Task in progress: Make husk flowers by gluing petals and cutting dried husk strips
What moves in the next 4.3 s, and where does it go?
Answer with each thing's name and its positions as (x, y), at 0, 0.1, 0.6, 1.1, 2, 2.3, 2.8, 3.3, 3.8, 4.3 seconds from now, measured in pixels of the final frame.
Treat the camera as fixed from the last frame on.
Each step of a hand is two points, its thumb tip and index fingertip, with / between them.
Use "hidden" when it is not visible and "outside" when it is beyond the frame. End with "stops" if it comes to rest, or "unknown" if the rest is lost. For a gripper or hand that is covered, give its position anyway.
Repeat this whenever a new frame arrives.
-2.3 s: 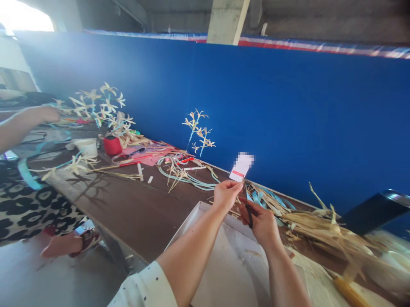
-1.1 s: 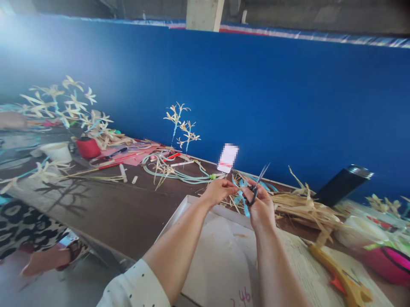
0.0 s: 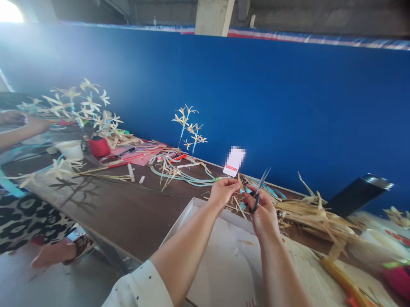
black-handled scissors: (258, 191) (254, 192) (241, 199) (239, 199) (256, 192) (258, 192) (258, 191) (256, 191) (254, 192) (247, 193)
small husk flower: (240, 182) (238, 182) (233, 175) (232, 176) (236, 179) (238, 181) (243, 185) (245, 188) (245, 187) (239, 179)
left hand: (242, 184)/(241, 184) (238, 181)/(238, 181) (232, 175)/(232, 175) (232, 174)/(231, 175) (237, 179)/(236, 179) (239, 181)/(238, 183) (245, 187)/(242, 189) (247, 187)/(245, 189) (246, 186)/(244, 188) (241, 180)/(238, 182)
right hand: (245, 193)/(248, 186) (244, 194)/(245, 187) (234, 200)/(230, 193) (231, 200)/(230, 193) (244, 194)/(248, 186) (245, 194)/(248, 186) (246, 194)/(249, 185) (243, 194)/(246, 186) (242, 195)/(244, 186) (242, 198)/(238, 191)

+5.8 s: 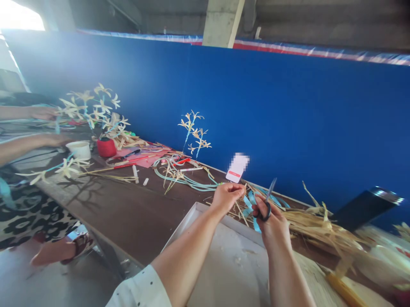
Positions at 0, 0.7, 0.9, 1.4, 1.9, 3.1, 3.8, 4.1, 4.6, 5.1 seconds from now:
black-handled scissors: (267, 200) (265, 201) (265, 200) (270, 201) (274, 202) (274, 201) (276, 201) (277, 201) (264, 200) (262, 201)
small husk flower: (245, 187) (247, 187) (247, 187) (253, 200) (257, 206) (246, 191) (245, 187) (250, 195) (248, 192) (249, 191)
left hand: (245, 189)/(246, 188) (245, 192)/(244, 184) (245, 192)/(245, 185) (254, 203)/(252, 196) (256, 210)/(254, 208) (247, 189)/(245, 196) (245, 185)/(247, 193) (251, 195)/(248, 196) (250, 193)/(248, 195) (252, 192)/(248, 196)
right hand: (257, 199)/(257, 195) (254, 200)/(254, 196) (253, 200)/(255, 195) (258, 199)/(262, 193) (262, 199)/(265, 194) (261, 202)/(262, 195) (263, 200)/(266, 193) (263, 199)/(267, 192) (252, 202)/(253, 193) (251, 203)/(251, 192)

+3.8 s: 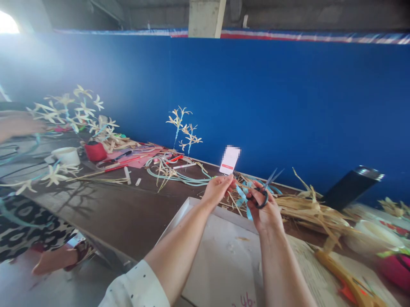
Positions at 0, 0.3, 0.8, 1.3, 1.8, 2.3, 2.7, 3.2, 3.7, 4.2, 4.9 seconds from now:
black-handled scissors: (264, 188) (264, 188) (253, 188) (251, 190) (237, 194) (235, 197) (234, 197) (233, 197) (248, 190) (255, 188) (261, 189)
small husk flower: (234, 177) (239, 185) (238, 183) (238, 181) (229, 175) (227, 176) (227, 175) (227, 175) (231, 177) (239, 185) (246, 194)
left hand: (233, 176)/(237, 183) (240, 185)/(238, 186) (239, 182)/(237, 185) (240, 182)/(237, 186) (229, 175)/(228, 176) (227, 174)/(226, 177) (226, 174)/(226, 177) (226, 173)/(226, 177) (230, 176)/(230, 178) (239, 185)/(237, 186) (247, 198)/(245, 196)
right hand: (251, 188)/(255, 181) (252, 188)/(255, 180) (241, 192)/(243, 183) (240, 192)/(241, 182) (229, 198)/(228, 188) (225, 200)/(224, 191) (225, 200)/(224, 192) (225, 201)/(224, 192) (237, 191)/(239, 185) (243, 190)/(246, 181) (249, 189)/(252, 182)

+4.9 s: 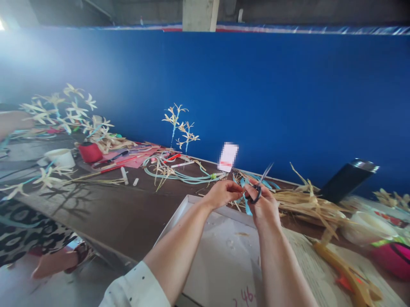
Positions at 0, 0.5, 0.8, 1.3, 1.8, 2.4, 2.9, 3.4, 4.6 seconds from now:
black-handled scissors: (259, 185) (261, 186) (261, 185) (272, 192) (272, 192) (274, 194) (281, 201) (287, 205) (270, 195)
small husk flower: (244, 190) (246, 191) (246, 191) (243, 214) (241, 235) stops
large dried corn husk: (254, 183) (254, 183) (254, 183) (254, 183) (254, 183) (254, 183) (254, 183) (265, 188) (268, 156)
left hand: (245, 195)/(243, 193) (246, 192)/(242, 194) (247, 193)/(244, 193) (245, 217)/(246, 215) (244, 216)/(242, 217) (222, 176)/(222, 182) (233, 175)/(232, 180) (257, 189)/(259, 188) (265, 151)/(263, 154)
right hand: (247, 185)/(250, 179) (250, 184)/(251, 179) (249, 184)/(250, 179) (259, 183)/(262, 182) (258, 184)/(263, 182) (263, 185)/(266, 184) (281, 190)/(278, 192) (292, 193)/(286, 196) (261, 187)/(263, 186)

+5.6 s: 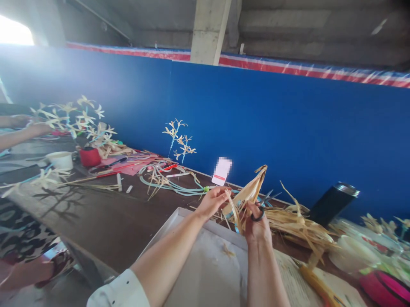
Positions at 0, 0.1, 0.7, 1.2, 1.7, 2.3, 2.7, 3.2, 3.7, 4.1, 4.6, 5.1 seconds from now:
black-handled scissors: (261, 209) (262, 209) (280, 216) (277, 217) (280, 218) (281, 218) (275, 217) (266, 211) (249, 201) (241, 201) stops
large dried corn husk: (251, 191) (251, 190) (268, 197) (263, 198) (262, 197) (264, 198) (260, 202) (235, 203) stops
short dried husk strip: (233, 211) (237, 225) (236, 254) (234, 251) (220, 211) (226, 194) (230, 192) (231, 192) (234, 194) (230, 194) (226, 196) (225, 197)
left hand: (230, 192)/(232, 191) (233, 196)/(234, 196) (226, 233)/(228, 232) (216, 239)/(221, 242) (219, 227)/(221, 229) (224, 205)/(222, 209) (227, 207)/(226, 209) (228, 207)/(227, 209) (228, 210)/(228, 211) (228, 201)/(228, 202) (226, 200)/(225, 201) (229, 202)/(228, 200)

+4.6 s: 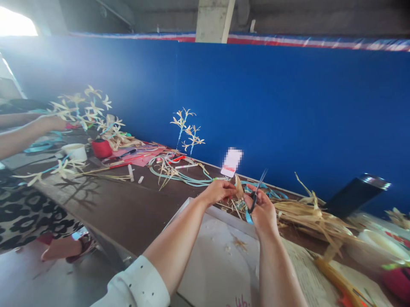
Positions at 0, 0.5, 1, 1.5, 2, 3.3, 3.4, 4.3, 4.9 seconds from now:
black-handled scissors: (256, 194) (256, 193) (255, 193) (231, 206) (234, 197) stops
short dried husk strip: (239, 187) (238, 188) (222, 173) (213, 167) (224, 174) (225, 169) (226, 171) (231, 174) (229, 175)
left hand: (239, 191)/(237, 192) (242, 193)/(241, 191) (226, 174)/(224, 176) (218, 167)/(215, 169) (230, 175)/(227, 178) (227, 172)/(228, 172) (227, 172)/(229, 172) (230, 175)/(231, 178) (230, 175)/(230, 180)
right hand: (243, 195)/(248, 183) (243, 195)/(249, 184) (244, 192)/(247, 184) (225, 203)/(220, 201) (226, 196)/(224, 192) (230, 196)/(226, 193) stops

